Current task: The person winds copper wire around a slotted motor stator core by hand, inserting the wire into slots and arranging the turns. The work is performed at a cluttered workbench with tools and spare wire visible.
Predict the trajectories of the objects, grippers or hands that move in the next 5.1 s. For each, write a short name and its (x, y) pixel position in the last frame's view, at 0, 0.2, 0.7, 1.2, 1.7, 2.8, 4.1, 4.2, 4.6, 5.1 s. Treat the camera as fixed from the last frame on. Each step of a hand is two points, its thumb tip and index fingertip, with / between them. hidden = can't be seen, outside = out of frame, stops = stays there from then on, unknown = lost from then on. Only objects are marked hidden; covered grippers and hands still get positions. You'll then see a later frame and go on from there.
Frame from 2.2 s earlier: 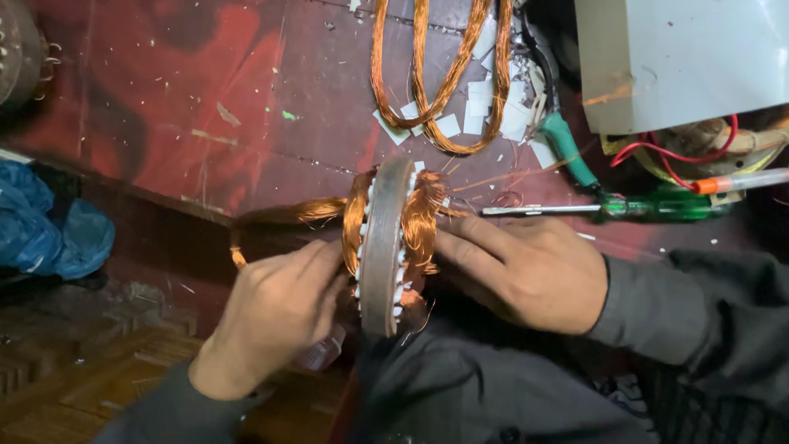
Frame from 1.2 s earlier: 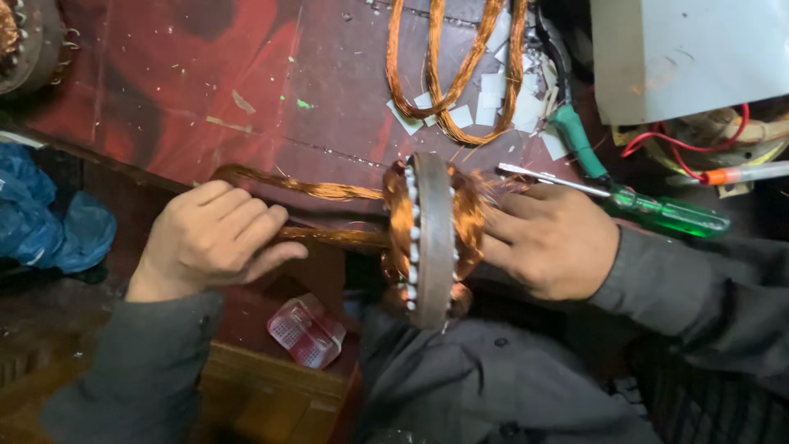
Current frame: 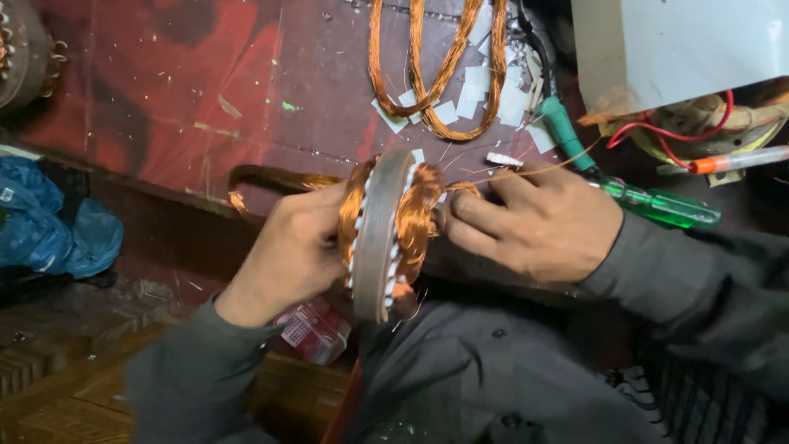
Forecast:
slotted motor stator with copper windings: (382, 234) (386, 217) (384, 220) (388, 240) (386, 225) (387, 220) (372, 212) (372, 222) (377, 226) (378, 226)
long copper wire coil: (314, 183) (314, 177) (317, 177) (320, 182) (318, 181) (313, 184) (277, 187) (280, 189) (281, 193) (283, 199)
left hand: (376, 247)/(386, 200) (383, 238)/(385, 208) (392, 250)/(384, 211) (378, 234)/(382, 202) (388, 241)/(388, 200) (384, 241)/(381, 207) (370, 240)/(372, 179) (373, 235)/(369, 175) (366, 240)/(373, 190) (375, 243)/(375, 199)
right hand: (489, 239)/(447, 208) (498, 240)/(447, 198) (434, 259)/(444, 206) (466, 235)/(468, 216) (439, 223)/(454, 197) (435, 225)/(447, 200) (421, 228)/(426, 213) (420, 228)/(430, 214) (429, 232)/(441, 207) (429, 232)/(441, 206)

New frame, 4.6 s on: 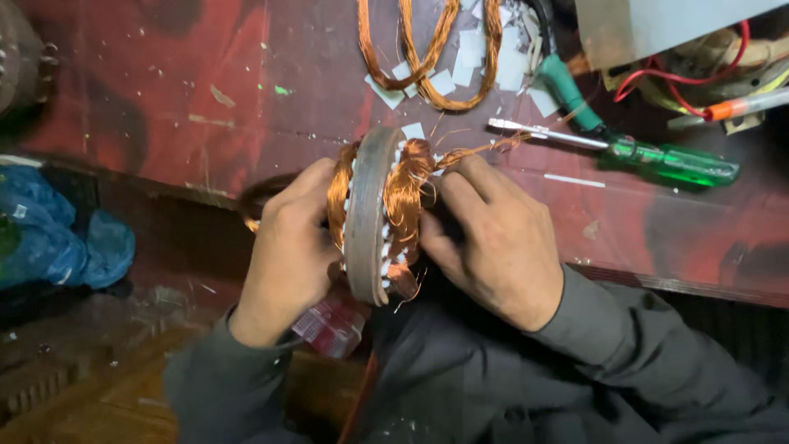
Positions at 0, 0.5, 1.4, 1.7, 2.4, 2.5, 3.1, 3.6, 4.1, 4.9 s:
slotted motor stator with copper windings: (372, 216) (374, 215) (364, 207) (375, 219) (372, 227) (371, 223) (370, 217) (361, 222) (374, 228) (376, 198)
long copper wire coil: (271, 186) (274, 192) (267, 186) (268, 182) (279, 195) (275, 191) (283, 189) (280, 180) (280, 183) (285, 166)
left hand: (363, 231)/(367, 178) (372, 233)/(369, 188) (364, 244)/(357, 188) (355, 238)/(354, 192) (362, 227)/(350, 190) (361, 233)/(351, 176) (364, 240)/(366, 184) (381, 274)/(334, 179) (355, 230)/(351, 189) (356, 222)/(364, 178)
right hand: (428, 219)/(438, 192) (428, 220)/(438, 192) (419, 212)/(423, 194) (434, 225)/(445, 205) (433, 227)/(440, 195) (431, 214)/(437, 193) (420, 222)/(426, 193) (423, 228)/(435, 213) (440, 226)/(445, 200) (424, 224)/(414, 184)

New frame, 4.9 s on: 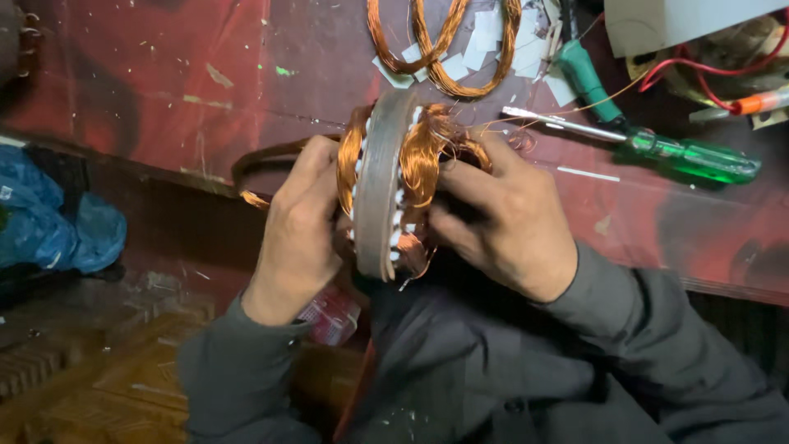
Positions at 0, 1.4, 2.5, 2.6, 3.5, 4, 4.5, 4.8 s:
slotted motor stator with copper windings: (383, 185) (402, 191) (370, 203) (372, 194) (375, 198) (375, 202) (382, 193) (394, 185)
long copper wire coil: (291, 149) (285, 154) (283, 161) (288, 150) (301, 142) (293, 149) (299, 142) (311, 140)
left hand: (362, 209)/(372, 163) (360, 202)/(360, 178) (339, 208)/(349, 162) (352, 210)/(349, 176) (355, 217)/(356, 181) (352, 216)/(354, 177) (356, 219)/(356, 199) (359, 224)/(363, 206)
right hand: (433, 212)/(424, 170) (441, 222)/(453, 164) (426, 206)/(442, 197) (428, 203)/(442, 185) (431, 218)/(433, 194) (426, 211)/(429, 182) (430, 219)/(436, 200) (443, 214)/(437, 181)

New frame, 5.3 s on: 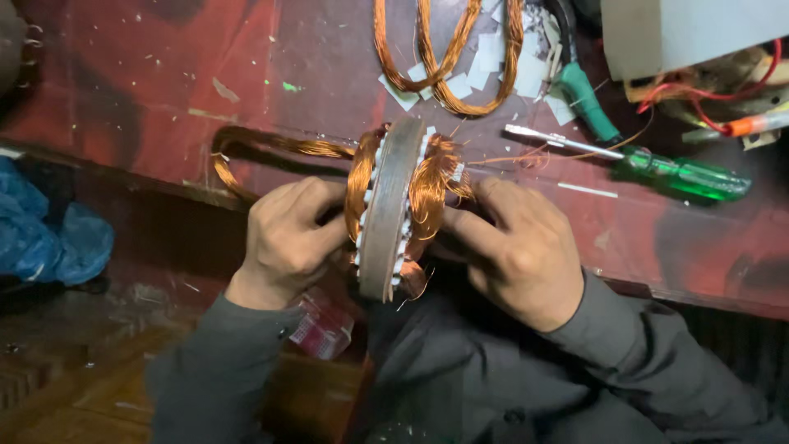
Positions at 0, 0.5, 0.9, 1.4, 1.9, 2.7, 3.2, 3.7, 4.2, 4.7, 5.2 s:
slotted motor stator with copper windings: (390, 207) (393, 201) (389, 206) (389, 191) (391, 197) (389, 183) (399, 181) (400, 187) (396, 201) (396, 201) hidden
long copper wire coil: (314, 148) (307, 163) (307, 151) (301, 142) (307, 146) (295, 141) (297, 148) (294, 170) (275, 205) stops
small white insulation paper piece: (457, 171) (457, 171) (457, 171) (457, 171) (457, 171) (457, 171) (456, 174) (493, 231) (486, 252) (513, 221) (502, 144)
left hand: (353, 224)/(356, 207) (340, 224)/(349, 216) (290, 199)/(264, 190) (283, 189)/(263, 171) (375, 246)/(366, 211) (379, 238)/(370, 215) (380, 234)/(374, 203) (397, 235)/(381, 215) (401, 303)/(337, 218) (492, 283)/(481, 237) (481, 186)/(470, 135)
right hand: (476, 248)/(442, 204) (490, 235)/(455, 197) (499, 226)/(459, 185) (497, 225)/(448, 177) (495, 225)/(456, 186) (554, 154)/(566, 124) (479, 235)/(479, 158) (501, 281)/(515, 244) (491, 271)/(497, 244) (533, 244)/(548, 218) (530, 174)/(532, 142)

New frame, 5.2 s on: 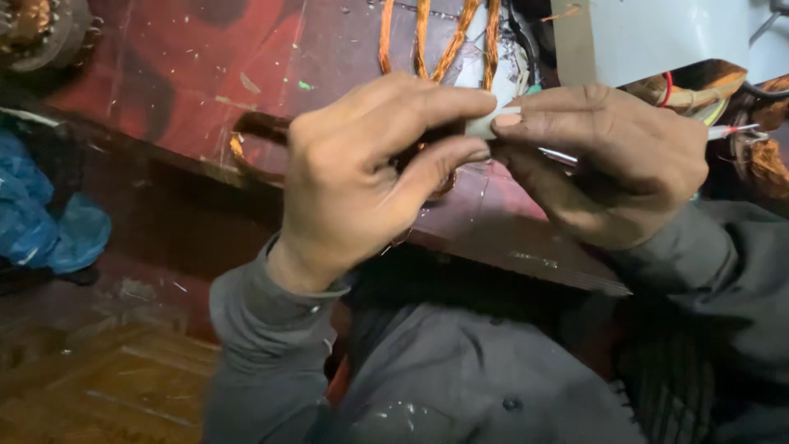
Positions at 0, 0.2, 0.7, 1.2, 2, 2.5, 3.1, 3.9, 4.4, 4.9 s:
slotted motor stator with copper windings: hidden hidden hidden hidden (392, 176) (389, 180) (381, 186) (367, 158) (354, 154) (376, 172)
long copper wire coil: (253, 130) (253, 130) (253, 130) (253, 130) (280, 153) (287, 157) (276, 147) (269, 114) (408, 121) (276, 143)
small white insulation paper piece: (488, 125) (484, 126) (476, 158) hidden hidden hidden (409, 195) (409, 195) (409, 195) (419, 191)
left hand: (474, 148)/(469, 101) (481, 134)/(471, 95) (476, 154)/(464, 136) (435, 125)/(435, 76) (414, 150)/(375, 77) (411, 143)/(378, 79) (386, 139)/(359, 78) (345, 93)/(327, 83) (321, 62)/(302, 58) (387, 141)/(357, 96)
right hand: (510, 148)/(513, 114) (498, 154)/(507, 100) (494, 173)/(505, 140) (451, 209)/(446, 185) (420, 208)/(419, 179) (419, 219)/(412, 186) (471, 230)/(446, 198) (457, 218)/(433, 174) (455, 225)/(435, 184) (446, 205)/(433, 173)

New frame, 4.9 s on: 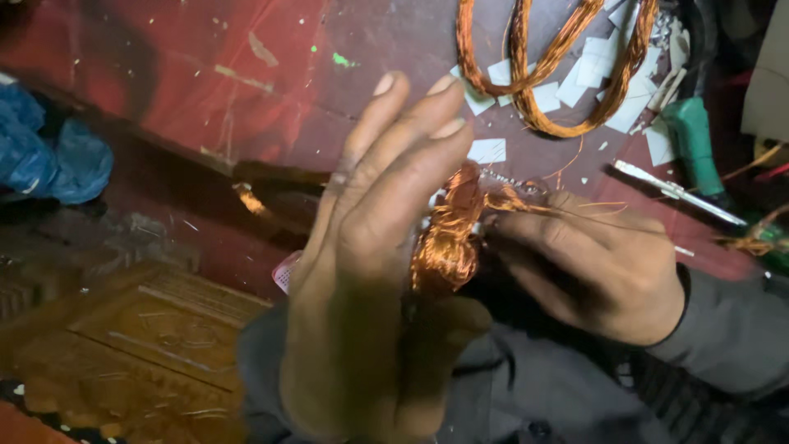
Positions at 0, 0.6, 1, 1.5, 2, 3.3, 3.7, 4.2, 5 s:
slotted motor stator with copper windings: (432, 253) (436, 281) (457, 271) (471, 265) (489, 253) (443, 216) (407, 201) (411, 210) (422, 213)
long copper wire coil: (290, 176) (303, 191) (316, 177) (331, 184) (326, 159) (266, 212) (225, 175) (247, 175) (213, 193)
left hand: (473, 308)/(423, 178) (468, 311)/(461, 210) (488, 302)/(477, 211) (503, 276)/(487, 211) (511, 274)/(507, 199) (512, 193)/(483, 98) (344, 144)/(358, 110) (362, 196)/(398, 108) (359, 165)/(441, 87)
right hand: (509, 252)/(502, 219) (501, 258)/(500, 228) (509, 261)/(507, 230) (514, 258)/(507, 226) (494, 260)/(491, 218) (433, 338)/(450, 246) (421, 321)/(431, 248) (414, 328)/(428, 275) (424, 320)/(445, 278)

